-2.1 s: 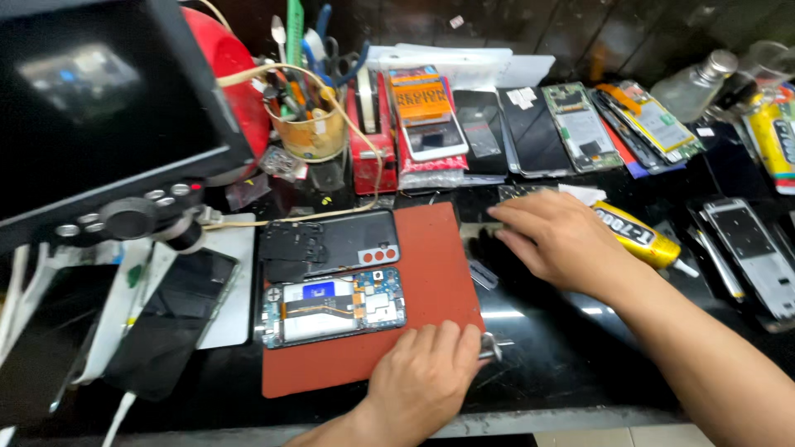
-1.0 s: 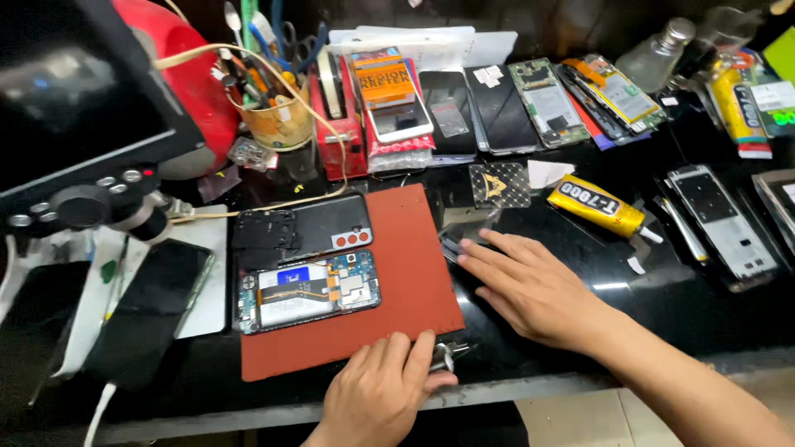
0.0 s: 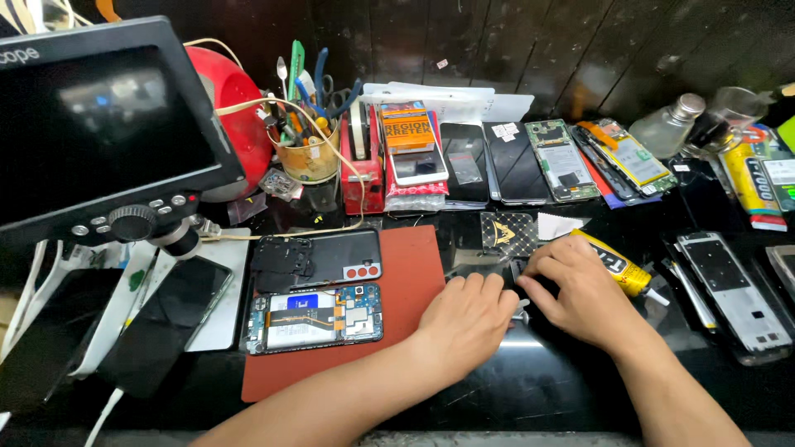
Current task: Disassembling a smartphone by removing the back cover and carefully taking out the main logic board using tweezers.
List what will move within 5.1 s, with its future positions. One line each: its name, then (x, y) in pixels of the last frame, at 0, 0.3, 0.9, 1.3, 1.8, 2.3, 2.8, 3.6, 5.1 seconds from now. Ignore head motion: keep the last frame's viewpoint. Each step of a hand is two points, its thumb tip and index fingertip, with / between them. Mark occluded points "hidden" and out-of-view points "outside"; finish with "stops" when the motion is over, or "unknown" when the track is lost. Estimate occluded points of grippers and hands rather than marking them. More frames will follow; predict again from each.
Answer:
metal tweezers and screwdriver bunch: (520, 309) (519, 312) (447, 317) stops
small clear plastic bag: (465, 165) (465, 165) (460, 166) (353, 337) hidden hidden hidden hidden hidden
razor blade: (517, 271) (508, 275) (490, 284) stops
left hand: (512, 321)/(498, 309) (516, 323)/(498, 300) (403, 361)/(395, 320) (351, 316)/(364, 313) (91, 269)/(103, 238) (98, 259)/(126, 253) (156, 414)/(153, 378) (216, 423)/(229, 393) (251, 316)/(247, 283)
right hand: (520, 282)/(527, 280) (525, 253)/(526, 249) (471, 176)/(476, 177) (394, 331)/(384, 318) (421, 312)/(423, 286) (418, 322)/(414, 303) (486, 283)/(476, 300) (510, 286)/(503, 283) (368, 286)/(362, 269)

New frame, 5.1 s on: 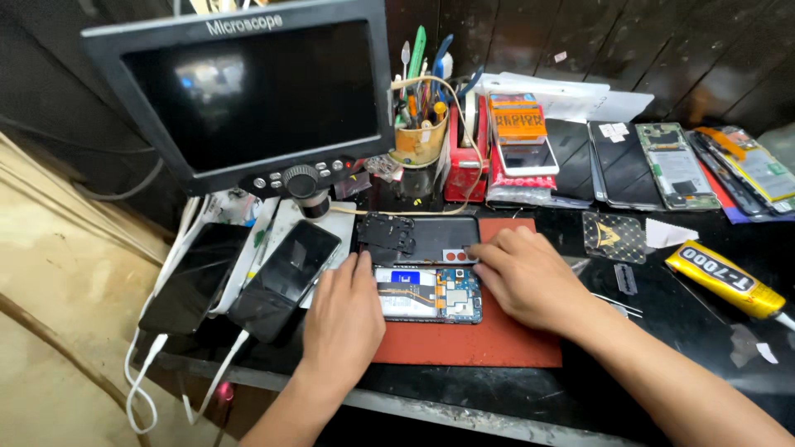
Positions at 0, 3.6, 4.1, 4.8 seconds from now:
right hand: (476, 269)/(469, 253) (565, 324)/(573, 280) (604, 254)/(607, 246) (618, 206)/(618, 202)

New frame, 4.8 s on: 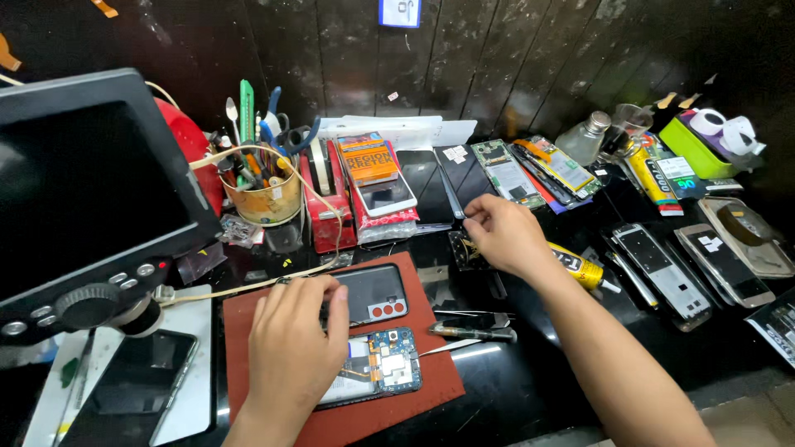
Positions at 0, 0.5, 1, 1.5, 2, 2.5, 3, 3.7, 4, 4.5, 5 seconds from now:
orange cigarette pack: (368, 159) (368, 159) (368, 159) (368, 159) (368, 159) (364, 154) (476, 160) (497, 174) stops
left hand: (339, 295)/(335, 295) (346, 299)/(340, 299) (342, 298)/(336, 299) (350, 306)/(336, 297) (350, 309)/(335, 300) (348, 310)/(333, 295) (334, 300)/(318, 286) (294, 289)/(284, 278) (286, 285)/(277, 277) (312, 306)/(309, 286) (366, 352)/(369, 347)
right hand: (470, 225)/(469, 221) (461, 227)/(463, 218) (456, 229)/(460, 220) (453, 240)/(458, 229) (439, 245)/(441, 230) (352, 183)/(361, 157) (470, 179)/(482, 156) (485, 220)/(485, 210) (482, 221)/(486, 234) (470, 238)/(476, 248) (419, 288)/(417, 277)

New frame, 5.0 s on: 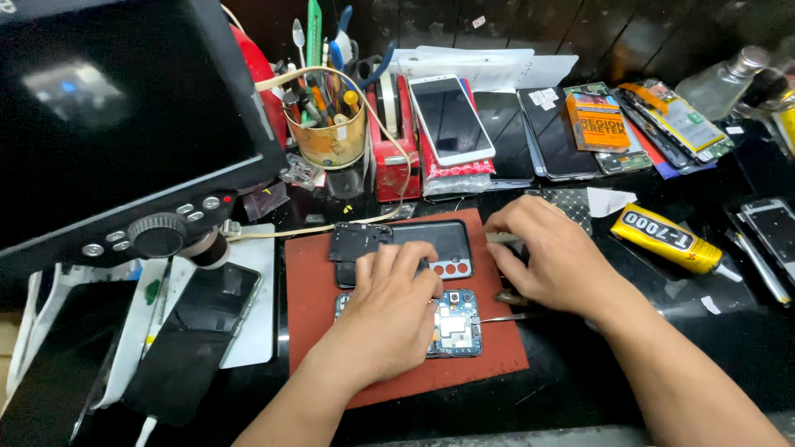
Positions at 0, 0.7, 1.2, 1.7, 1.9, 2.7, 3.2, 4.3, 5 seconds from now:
left hand: (428, 306)/(430, 301) (432, 304)/(432, 307) (437, 313)/(433, 316) (440, 311)/(436, 319) (438, 309)/(436, 318) (439, 308)/(436, 315) stops
right hand: (493, 245)/(492, 232) (516, 237)/(515, 222) (508, 241)/(508, 229) (502, 247)/(499, 237) (502, 248)/(499, 239) (500, 249)/(496, 239) (500, 248)/(499, 238) (511, 247)/(509, 242) (446, 287)/(437, 265)

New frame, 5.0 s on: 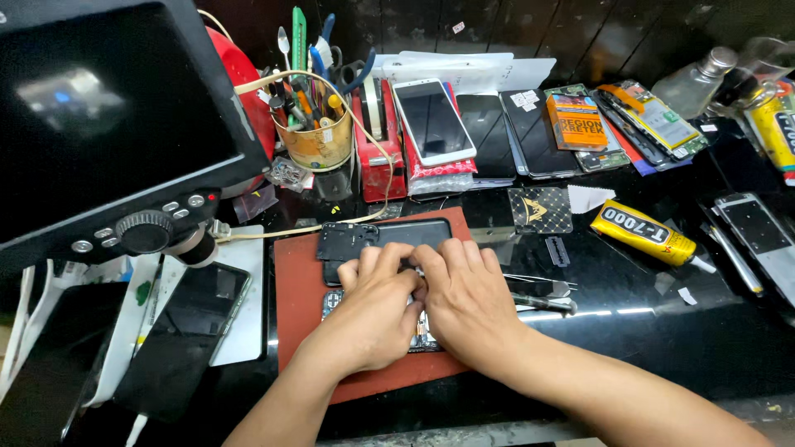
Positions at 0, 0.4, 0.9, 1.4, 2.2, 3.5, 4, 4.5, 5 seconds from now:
thin transparent plastic sheet: hidden hidden hidden (491, 248) (491, 248) (502, 258) (514, 266) stops
left hand: (414, 303)/(418, 305) (415, 303)/(416, 308) (408, 286)/(409, 278) (347, 233)/(358, 226) (344, 230)/(357, 225) (423, 311)/(420, 309) stops
right hand: (430, 280)/(421, 259) (430, 283)/(422, 256) (440, 276)/(425, 241) (412, 274)/(381, 270) (410, 267)/(378, 271) (521, 268)/(518, 268) (524, 254)/(522, 253) stops

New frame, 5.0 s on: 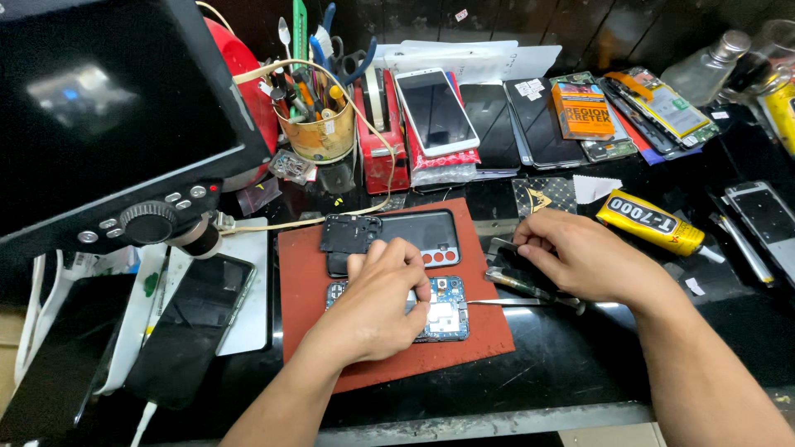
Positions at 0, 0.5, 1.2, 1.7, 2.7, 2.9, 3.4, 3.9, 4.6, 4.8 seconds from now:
left hand: (422, 300)/(421, 310) (420, 303)/(421, 310) (418, 312)/(421, 319) (418, 314)/(419, 326) (417, 318)/(420, 324) (416, 318)/(417, 323) (420, 323)/(416, 326) (418, 315)/(422, 324) (412, 303)/(416, 303) (417, 296)/(420, 287)
right hand: (523, 250)/(524, 252) (523, 251)/(523, 253) (525, 251)/(524, 250) (523, 253)/(523, 253) (467, 348)/(453, 299) (464, 351)/(454, 273) (464, 343)/(455, 278) (465, 344)/(452, 276) (465, 338)/(451, 281) (467, 305)/(465, 288)

